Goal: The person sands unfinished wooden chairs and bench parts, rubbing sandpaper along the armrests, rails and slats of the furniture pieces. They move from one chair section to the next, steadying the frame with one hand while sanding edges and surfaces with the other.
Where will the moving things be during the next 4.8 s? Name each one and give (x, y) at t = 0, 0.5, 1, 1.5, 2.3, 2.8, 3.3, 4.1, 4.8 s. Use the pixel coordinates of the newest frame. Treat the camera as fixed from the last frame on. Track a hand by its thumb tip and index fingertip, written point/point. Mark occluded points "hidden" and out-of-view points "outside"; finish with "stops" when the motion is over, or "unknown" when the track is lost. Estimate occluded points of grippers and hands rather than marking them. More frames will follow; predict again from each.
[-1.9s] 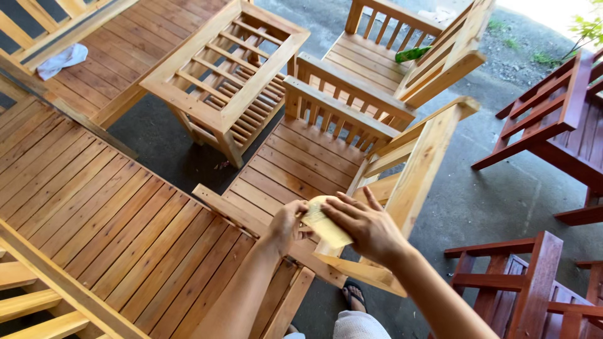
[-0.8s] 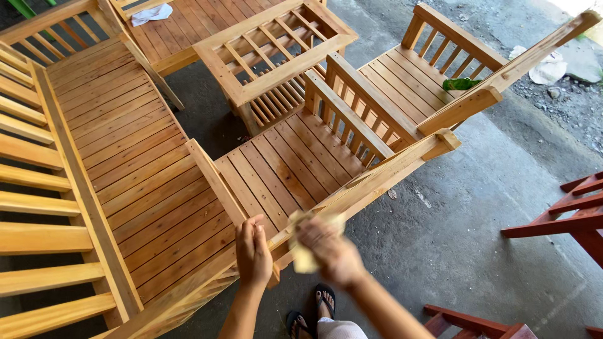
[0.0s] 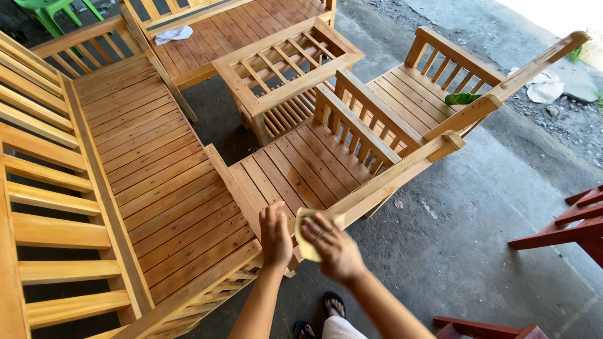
yellow sandpaper sheet: (315, 234) (306, 226) (297, 241) (300, 233) (371, 196) (408, 171) (400, 176) (366, 196) (329, 230)
left hand: (280, 211)/(284, 204) (266, 211)/(266, 203) (260, 212)/(263, 204) (267, 206)/(267, 199) (265, 210)/(257, 203) (262, 213)/(259, 208) (261, 213)/(261, 209) (268, 214)/(265, 211) (282, 218)/(278, 202)
right hand: (333, 229)/(314, 217) (308, 235)/(299, 217) (299, 242)/(284, 224) (308, 237)/(292, 218) (360, 207)/(346, 192) (395, 179)/(385, 165) (391, 185)/(377, 167) (368, 207)/(358, 182) (344, 236)/(326, 218)

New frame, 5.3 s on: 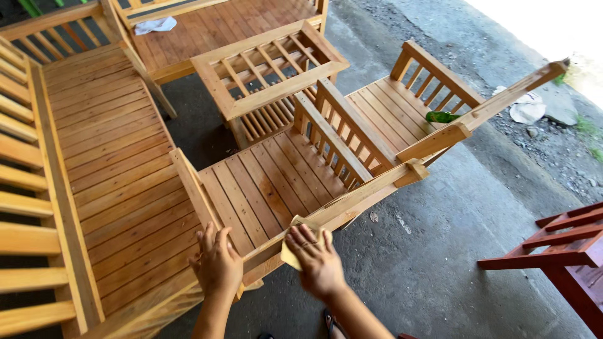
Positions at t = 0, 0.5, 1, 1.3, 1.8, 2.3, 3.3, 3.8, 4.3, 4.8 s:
yellow sandpaper sheet: (300, 243) (352, 208) (373, 206) (393, 203) (390, 198) (391, 167) (394, 181) (398, 173) (392, 170) (398, 180)
left hand: (229, 245)/(228, 230) (308, 212)/(305, 198) (353, 188)/(343, 175) (350, 190)/(340, 178) (346, 187)/(336, 176) (346, 190)/(338, 180) (382, 172)/(372, 164) (376, 171)/(366, 160) (370, 176)/(363, 165) (382, 170)/(369, 151)
right hand: (316, 252)/(300, 229) (352, 216)/(348, 196) (377, 219)/(372, 199) (376, 198)/(381, 180) (382, 186)/(374, 172) (390, 171)/(387, 164) (400, 179)/(411, 159) (402, 174)/(404, 162) (398, 178)/(393, 180) (400, 178)/(397, 165)

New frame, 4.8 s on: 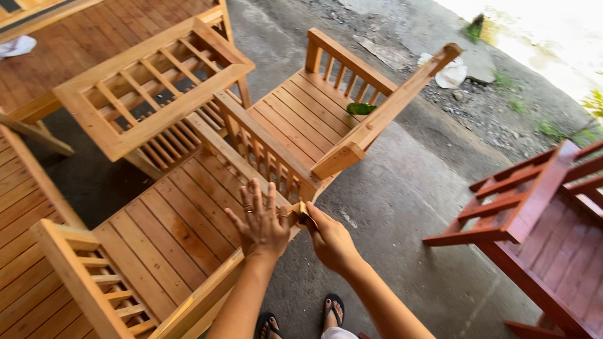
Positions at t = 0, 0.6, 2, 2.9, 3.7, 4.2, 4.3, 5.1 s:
yellow sandpaper sheet: (302, 213) (292, 199) (295, 201) (298, 222) (293, 214) (290, 211) (298, 225) (297, 209)
left hand: (284, 204)/(268, 181) (279, 201)/(266, 180) (277, 201)/(267, 179) (278, 200)/(268, 180) (276, 202)/(268, 181) (278, 205)/(266, 180) (274, 202)/(268, 179) (246, 235)/(234, 221)
right hand: (303, 211)/(300, 194) (298, 214)/(298, 194) (288, 208)/(300, 183) (310, 236)/(300, 210) (304, 227)/(300, 201) (293, 217)/(291, 201) (290, 218)/(287, 200) (290, 204)/(289, 198)

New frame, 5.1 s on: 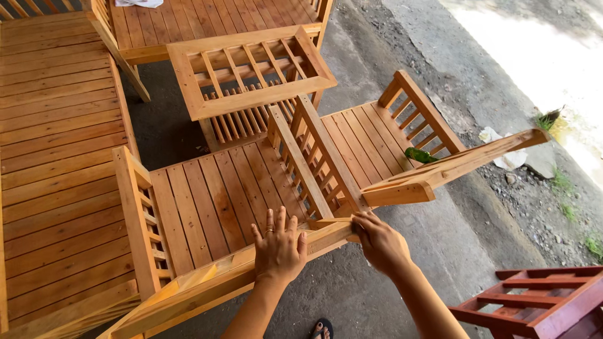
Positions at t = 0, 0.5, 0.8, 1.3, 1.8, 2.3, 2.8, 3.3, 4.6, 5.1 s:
yellow sandpaper sheet: (354, 226) (396, 217) (339, 240) (361, 229) (356, 231) (346, 226) (362, 218) (297, 238) (174, 280) (191, 276)
left hand: (303, 232)/(292, 215) (303, 232)/(292, 219) (300, 230)/(294, 209) (228, 234)/(235, 214) (163, 261)/(162, 241) (145, 274)/(144, 259) (144, 277)/(147, 257) (116, 283)/(125, 265) (115, 296)/(116, 265) (120, 293)/(118, 265)
right hand: (351, 219)/(348, 213) (401, 236)/(403, 221) (318, 256)/(319, 231) (324, 255)/(321, 228) (337, 252)/(332, 229) (313, 232)/(306, 231) (330, 225)/(323, 216) (278, 265)/(264, 241) (145, 320)/(133, 303) (147, 313)/(135, 295)

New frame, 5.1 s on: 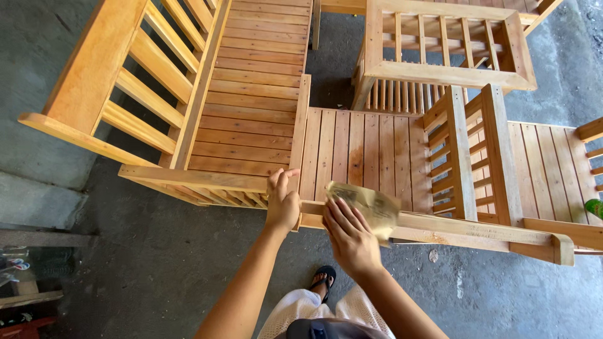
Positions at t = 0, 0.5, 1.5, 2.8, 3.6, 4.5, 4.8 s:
yellow sandpaper sheet: (366, 211) (509, 234) (430, 223) (327, 201) (328, 226) (311, 227) (366, 188)
left hand: (293, 195)/(298, 172) (286, 190)/(287, 172) (356, 192)/(347, 174) (260, 194)/(273, 188) (273, 197)/(285, 194) (286, 204)/(309, 204) (284, 205)/(302, 203)
right hand: (319, 220)/(317, 202) (462, 233)/(471, 214) (406, 237)/(395, 206) (283, 212)/(282, 187) (292, 226)/(320, 198) (294, 231)/(308, 202) (345, 229)/(349, 203)

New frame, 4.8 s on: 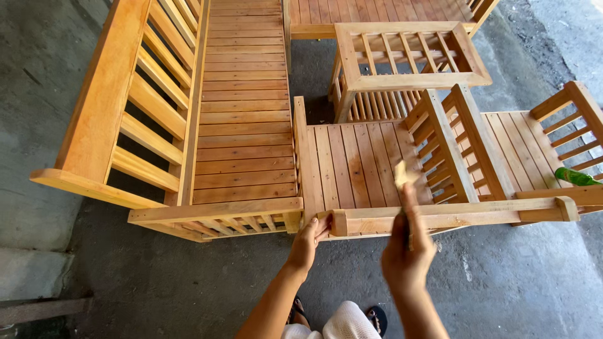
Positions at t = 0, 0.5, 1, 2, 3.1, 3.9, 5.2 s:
yellow sandpaper sheet: (404, 184) (319, 236) (317, 227) (310, 232) (318, 266) (323, 199) (301, 228)
left hand: (314, 217)/(326, 214) (317, 225)/(319, 217) (325, 233)/(324, 223) (312, 233)/(315, 225) (288, 268)/(306, 217) (326, 211)/(332, 220) (324, 247)/(324, 227)
right hand: (391, 224)/(392, 200) (330, 248)/(348, 212) (328, 258)/(347, 220) (323, 264)/(340, 223) (315, 295)/(311, 270) (360, 192)/(364, 202) (352, 193)/(355, 200)

